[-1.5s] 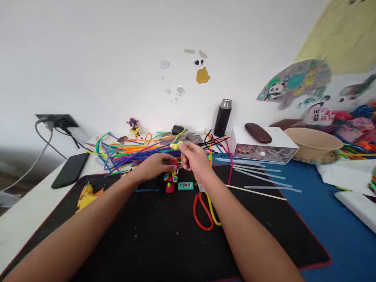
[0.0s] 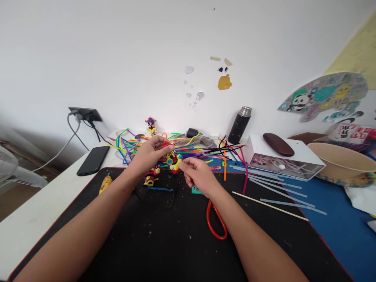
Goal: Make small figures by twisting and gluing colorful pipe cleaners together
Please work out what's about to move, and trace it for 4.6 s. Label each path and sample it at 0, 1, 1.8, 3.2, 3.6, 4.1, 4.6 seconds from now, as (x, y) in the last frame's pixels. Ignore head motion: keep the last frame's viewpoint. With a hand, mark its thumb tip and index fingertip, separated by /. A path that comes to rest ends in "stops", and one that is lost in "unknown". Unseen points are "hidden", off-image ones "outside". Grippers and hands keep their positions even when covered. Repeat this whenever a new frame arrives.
small yellow pipe cleaner figure part: (176, 164) (181, 160) (184, 157) (180, 162) (181, 159) (180, 164) (182, 157)
left hand: (177, 146)/(170, 146) (184, 171)/(182, 172) (187, 159)/(183, 158) (184, 163)/(179, 162) (186, 165)/(180, 162) (179, 167)/(179, 168) (188, 162)/(180, 159)
right hand: (177, 162)/(181, 168) (182, 157)/(183, 163) (186, 154)/(188, 160) (183, 159)/(184, 163) (184, 158)/(186, 162) (183, 167)/(183, 169) (185, 156)/(186, 161)

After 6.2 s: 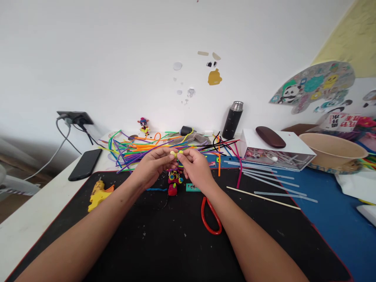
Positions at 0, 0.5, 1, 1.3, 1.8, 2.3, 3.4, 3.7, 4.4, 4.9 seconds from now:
small yellow pipe cleaner figure part: (175, 153) (175, 154) (175, 153) (173, 150) (173, 154) (175, 158) (174, 157) (174, 157) (163, 147) (135, 131)
left hand: (176, 157)/(177, 153) (178, 156)/(177, 153) (178, 158)/(175, 153) (174, 154)/(172, 153) (175, 155)/(175, 154) (177, 159)/(174, 158) (175, 157)/(174, 156) (175, 158)/(173, 156) (164, 147)/(161, 146) (137, 133)/(134, 130)
right hand: (177, 153)/(180, 159) (176, 154)/(180, 160) (176, 153)/(180, 160) (174, 156)/(176, 162) (178, 153)/(179, 155) (177, 154)/(179, 159) (176, 155)/(177, 158) (177, 155)/(178, 159) (198, 139)/(197, 144) (198, 142)/(199, 146)

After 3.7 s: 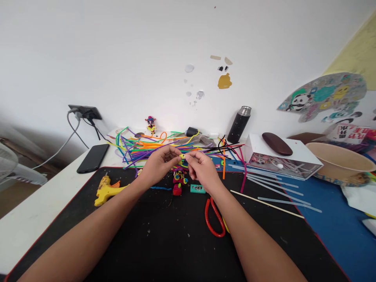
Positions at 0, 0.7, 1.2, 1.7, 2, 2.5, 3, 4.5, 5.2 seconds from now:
small yellow pipe cleaner figure part: (182, 157) (171, 147) (146, 129) (154, 135) (161, 138) (170, 147) (165, 142) (173, 151) (174, 151)
short yellow pipe cleaner: hidden hidden hidden hidden hidden hidden hidden (221, 138) (218, 129)
left hand: (183, 158)/(181, 156) (173, 147)/(170, 146) (148, 131)/(145, 128) (156, 136)/(153, 133) (165, 141)/(160, 139) (174, 150)/(169, 145) (168, 144)/(165, 141) (173, 150)/(172, 151) (174, 151)/(174, 152)
right hand: (185, 155)/(185, 159) (207, 141)/(204, 146) (206, 144)/(206, 148) (202, 147)/(201, 151) (195, 151)/(194, 155) (176, 170)/(176, 171) (184, 158)/(183, 162) (220, 141)/(225, 144) (219, 132)/(220, 138)

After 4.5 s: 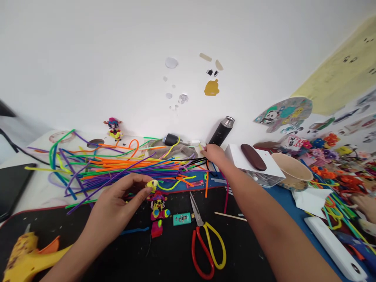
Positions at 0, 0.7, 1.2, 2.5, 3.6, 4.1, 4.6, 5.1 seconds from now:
small yellow pipe cleaner figure part: (153, 186) (153, 187) (136, 175) (146, 182) (152, 200) (151, 200) (150, 199) (149, 192)
short yellow pipe cleaner: (202, 146) (201, 141) (149, 179) (185, 172) (155, 188) (154, 189) (153, 197) (151, 201)
left hand: (152, 188)/(150, 184) (155, 189)/(153, 185) (137, 181)/(137, 174) (148, 186)/(145, 180) (155, 203)/(153, 187) (153, 200)/(153, 183) (155, 198)/(148, 187) (153, 194)/(149, 187)
right hand: (202, 151)/(206, 152) (203, 145)/(204, 151) (153, 184)/(156, 187) (182, 167)/(183, 179) (158, 199)/(155, 206) (157, 200)/(153, 205) (155, 202)/(158, 211) (150, 208)/(155, 216)

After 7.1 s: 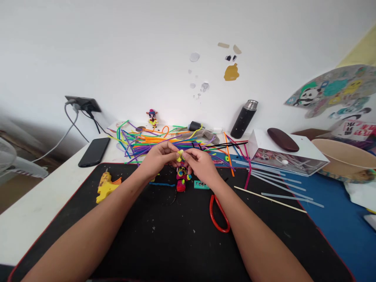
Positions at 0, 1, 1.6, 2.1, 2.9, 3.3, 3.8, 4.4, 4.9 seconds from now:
small yellow pipe cleaner figure part: (179, 157) (179, 154) (179, 158) (183, 162) (181, 155) (179, 157) (182, 164) (179, 153) (179, 156)
short yellow pipe cleaner: (180, 158) (181, 158) (178, 161) (185, 163) (180, 160) (179, 160) (184, 165) (178, 158) (180, 159)
left hand: (183, 154)/(177, 153) (183, 153)/(176, 153) (177, 158)/(177, 158) (186, 166)/(180, 165) (183, 157)/(178, 156) (178, 158)/(176, 159) (185, 169)/(180, 166) (181, 156)/(175, 152) (179, 158)/(175, 156)
right hand: (183, 153)/(181, 157) (181, 161)/(179, 160) (178, 165)/(180, 168) (185, 155)/(184, 158) (183, 159)/(183, 165) (181, 162)/(182, 166) (184, 157)/(183, 163) (182, 155)/(185, 166) (183, 158)/(186, 165)

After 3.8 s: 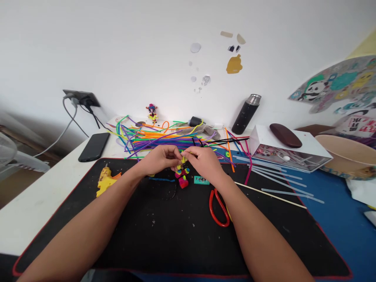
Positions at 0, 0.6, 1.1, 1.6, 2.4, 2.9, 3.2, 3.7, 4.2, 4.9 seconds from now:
small yellow pipe cleaner figure part: (182, 160) (178, 149) (178, 152) (179, 148) (177, 149) (174, 142) (179, 150) (177, 146) (174, 148) (171, 141)
short yellow pipe cleaner: (183, 161) (177, 153) (179, 154) (182, 151) (180, 151) (182, 145) (181, 152) (183, 149) (180, 150) (179, 146)
left hand: (184, 164)/(180, 161) (181, 151)/(175, 148) (179, 153)/(175, 152) (181, 153)/(176, 151) (182, 152)/(176, 150) (179, 145)/(174, 145) (183, 151)/(179, 154) (166, 137)/(163, 146) (181, 150)/(181, 147) (170, 139)/(164, 138)
right hand: (183, 152)/(183, 158) (182, 150)/(185, 161) (183, 154)/(186, 161) (185, 151)/(187, 158) (184, 152)/(185, 160) (189, 145)/(187, 150) (183, 149)/(184, 157) (186, 148)/(186, 155) (184, 149)/(184, 156) (186, 147)/(185, 155)

